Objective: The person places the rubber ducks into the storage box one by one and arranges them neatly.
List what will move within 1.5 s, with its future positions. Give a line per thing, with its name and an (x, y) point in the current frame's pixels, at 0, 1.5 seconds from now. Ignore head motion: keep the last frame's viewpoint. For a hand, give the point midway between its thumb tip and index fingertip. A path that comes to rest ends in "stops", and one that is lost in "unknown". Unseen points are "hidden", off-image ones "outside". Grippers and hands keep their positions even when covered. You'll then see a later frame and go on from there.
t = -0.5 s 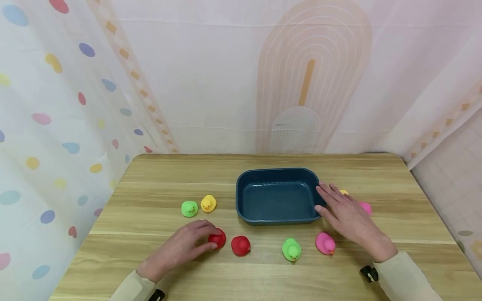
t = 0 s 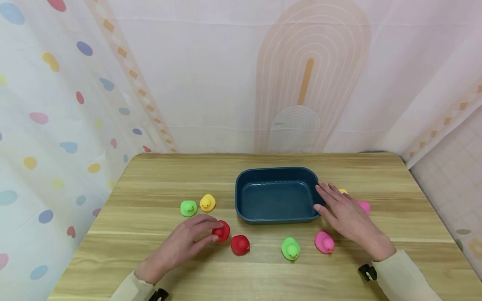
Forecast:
red rubber duck: (221, 232) (251, 191)
left hand: (210, 234) (239, 190)

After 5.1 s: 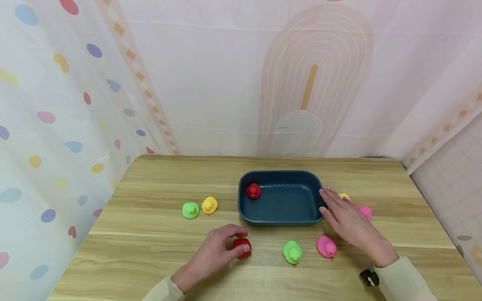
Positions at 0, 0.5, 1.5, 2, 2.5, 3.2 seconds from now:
red rubber duck: (242, 247) (242, 247) (246, 245) (251, 225) (262, 210) (270, 193)
left hand: (238, 239) (238, 246) (235, 242) (240, 225) (251, 208) (259, 191)

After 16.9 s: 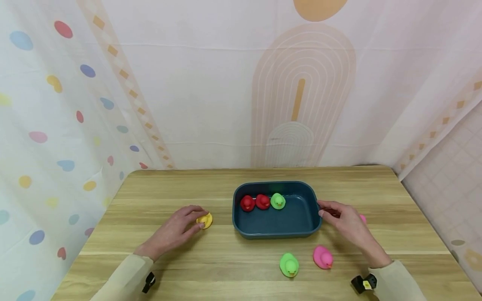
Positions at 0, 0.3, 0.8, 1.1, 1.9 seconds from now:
yellow rubber duck: (205, 220) (204, 221) (209, 221) (214, 220) (238, 214)
left hand: (196, 218) (195, 219) (199, 218) (202, 218) (226, 214)

